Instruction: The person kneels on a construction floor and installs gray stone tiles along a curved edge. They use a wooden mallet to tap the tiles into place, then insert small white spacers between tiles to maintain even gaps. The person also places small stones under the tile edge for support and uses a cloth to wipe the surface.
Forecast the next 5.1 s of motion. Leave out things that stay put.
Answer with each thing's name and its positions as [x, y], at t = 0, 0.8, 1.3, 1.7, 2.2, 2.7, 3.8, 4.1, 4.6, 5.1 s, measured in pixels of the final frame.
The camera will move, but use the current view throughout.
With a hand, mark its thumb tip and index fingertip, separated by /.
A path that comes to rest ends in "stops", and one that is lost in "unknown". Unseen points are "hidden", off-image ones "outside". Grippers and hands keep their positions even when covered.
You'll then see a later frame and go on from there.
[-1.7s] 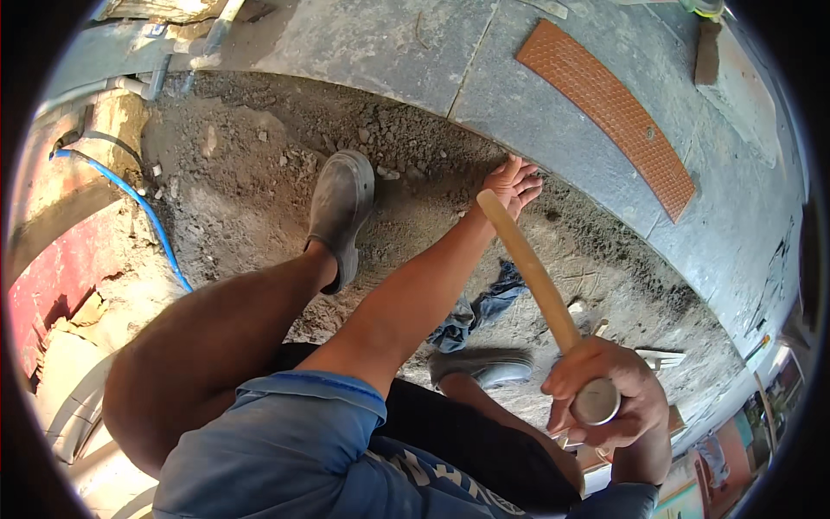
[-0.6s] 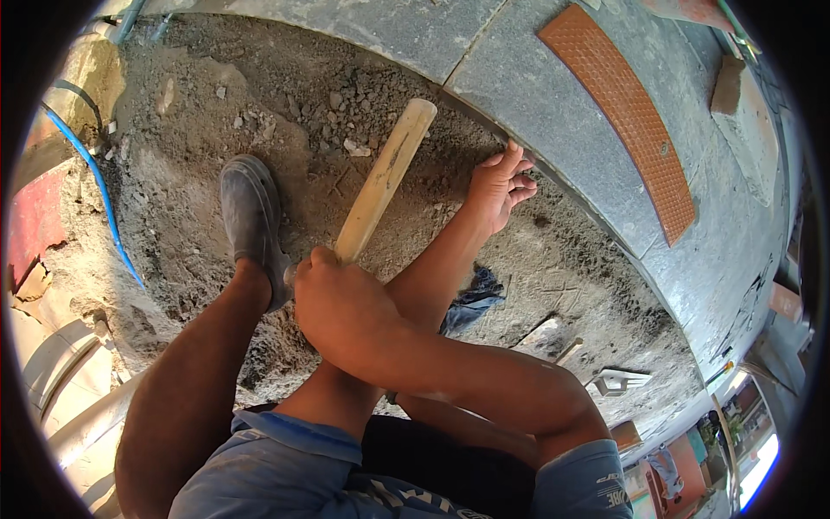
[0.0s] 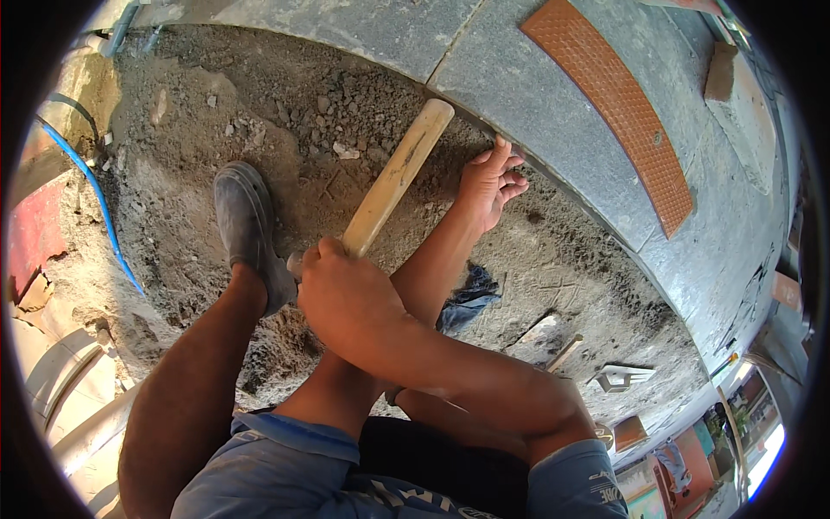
mallet with thick wooden handle: [383, 199] [551, 305] [498, 299] [504, 310] stops
left hand: [502, 138]/[513, 157] [481, 130]/[501, 152] [474, 117]/[491, 141] [474, 111]/[484, 133] [472, 106]/[485, 129] [474, 111]/[487, 132] [396, 74]/[386, 74] [396, 79]/[387, 80] [394, 79]/[385, 82] [393, 70]/[382, 75]
right hand: [318, 293]/[327, 283] [501, 382]/[508, 370] [465, 342]/[472, 325] [585, 221]/[579, 214] [584, 215]/[585, 211] [583, 215]/[583, 213] [591, 223]/[589, 221] [591, 225]/[589, 222] [591, 227]/[590, 223] [586, 223]/[589, 223]

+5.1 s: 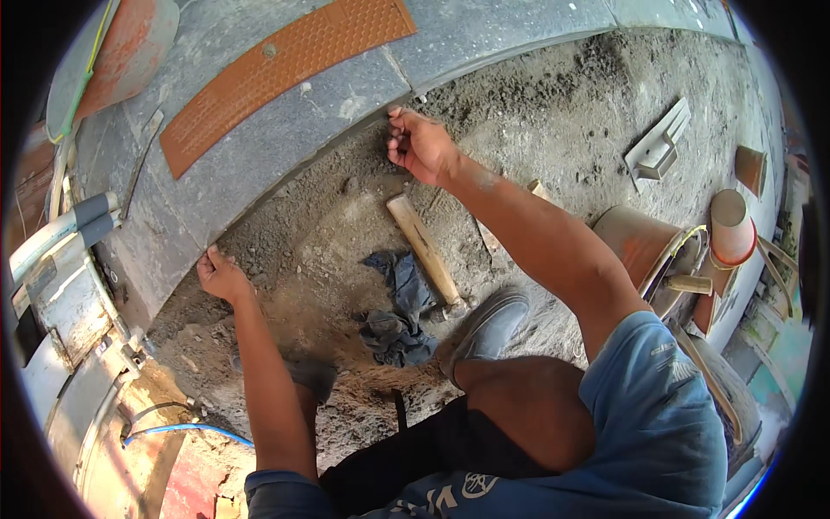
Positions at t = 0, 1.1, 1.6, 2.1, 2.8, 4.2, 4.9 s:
small white tile spacer: hidden hidden [245, 255] [229, 237] [232, 228] hidden hidden
left hand: [210, 246]/[214, 251] [380, 138]/[382, 122] [249, 259]/[237, 257] [234, 232]/[229, 236] [236, 226]/[234, 228] [264, 200]/[295, 189] [270, 186]/[290, 178]
right hand: [394, 120]/[394, 118] [379, 119]/[373, 120] [394, 118]/[388, 114] [423, 101]/[416, 102] [436, 92]/[424, 97] [405, 111]/[401, 112] [403, 111]/[399, 113]

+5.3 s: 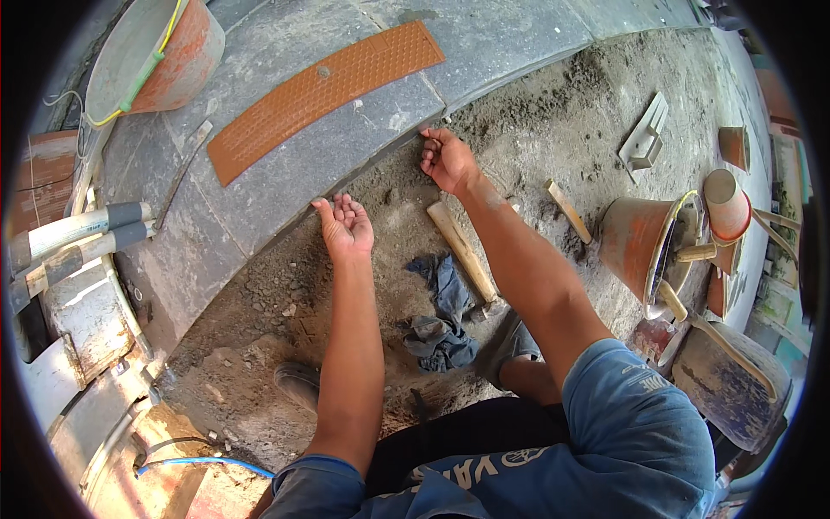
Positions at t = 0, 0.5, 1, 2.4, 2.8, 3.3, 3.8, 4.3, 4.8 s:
left hand: [312, 200]/[330, 198] [312, 200]/[331, 199] [309, 201]/[330, 199] [298, 205]/[317, 201] [294, 231]/[297, 242] [265, 250]/[261, 253] [257, 252]/[260, 253] unknown

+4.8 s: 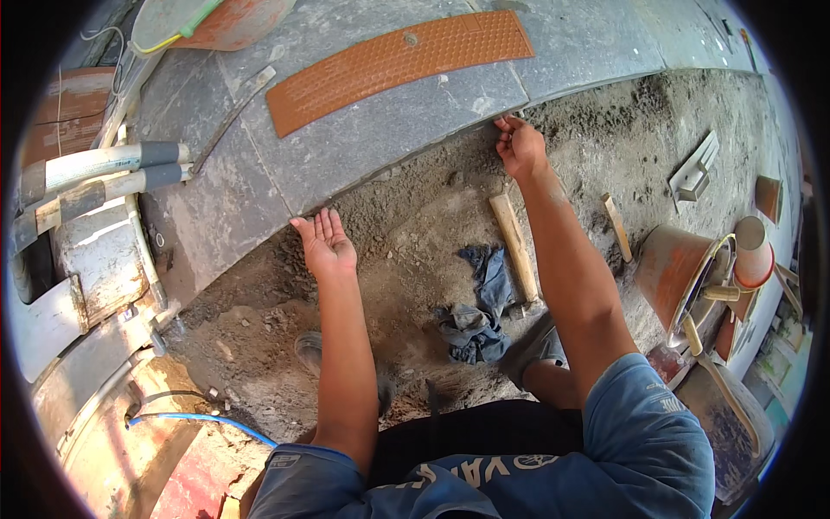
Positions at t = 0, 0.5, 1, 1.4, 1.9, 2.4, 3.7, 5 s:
left hand: [292, 221]/[312, 219] [297, 221]/[323, 211] [293, 224]/[319, 208] [288, 223]/[317, 208] [286, 220]/[312, 211] [283, 221]/[309, 213] [286, 219]/[315, 208] [332, 181]/[362, 184]

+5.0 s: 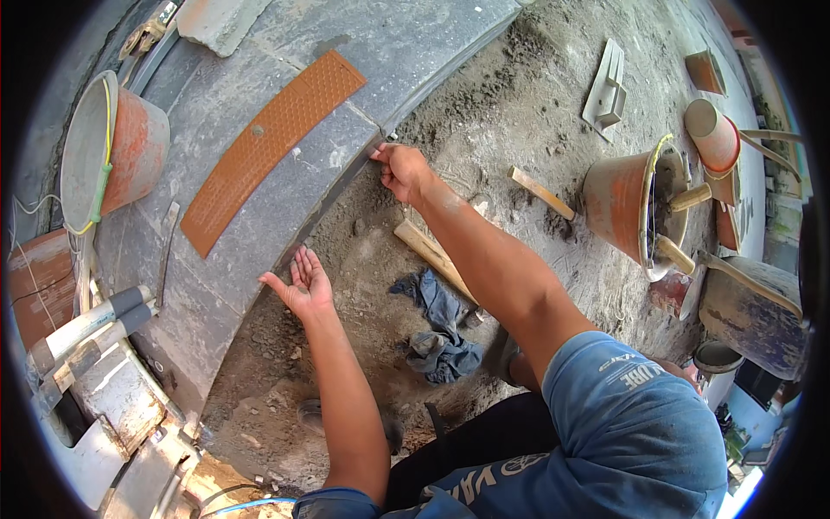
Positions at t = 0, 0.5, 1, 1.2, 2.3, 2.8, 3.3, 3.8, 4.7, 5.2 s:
left hand: [260, 274]/[294, 260] [259, 274]/[290, 262] [258, 274]/[288, 267] [258, 273]/[288, 267] [252, 272]/[280, 268] [254, 270]/[283, 263] [259, 270]/[290, 263] stops
right hand: [378, 153]/[376, 153] [377, 152]/[375, 151] [382, 153]/[375, 152] [391, 153]/[384, 156] [555, 218]/[557, 208] [552, 259]/[556, 244] [412, 235]/[404, 234] [367, 198]/[365, 190] [378, 161]/[383, 154] [380, 159]/[386, 158]

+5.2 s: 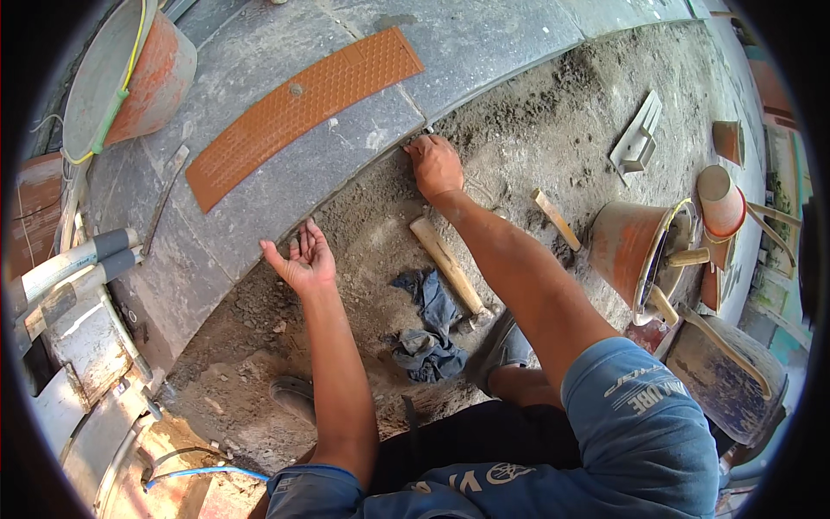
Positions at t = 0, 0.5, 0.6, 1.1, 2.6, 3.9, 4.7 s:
left hand: [263, 240]/[294, 231] [264, 235]/[294, 235] [263, 234]/[294, 237] [314, 249]/[328, 259] [286, 367]/[280, 357] [294, 298]/[303, 254] [395, 424]/[450, 261]
right hand: [410, 149]/[415, 148] [424, 154]/[432, 144] [425, 156]/[433, 144] [425, 162]/[435, 149] [545, 384]/[553, 366] [575, 380]/[585, 370] [628, 437]/[626, 424]

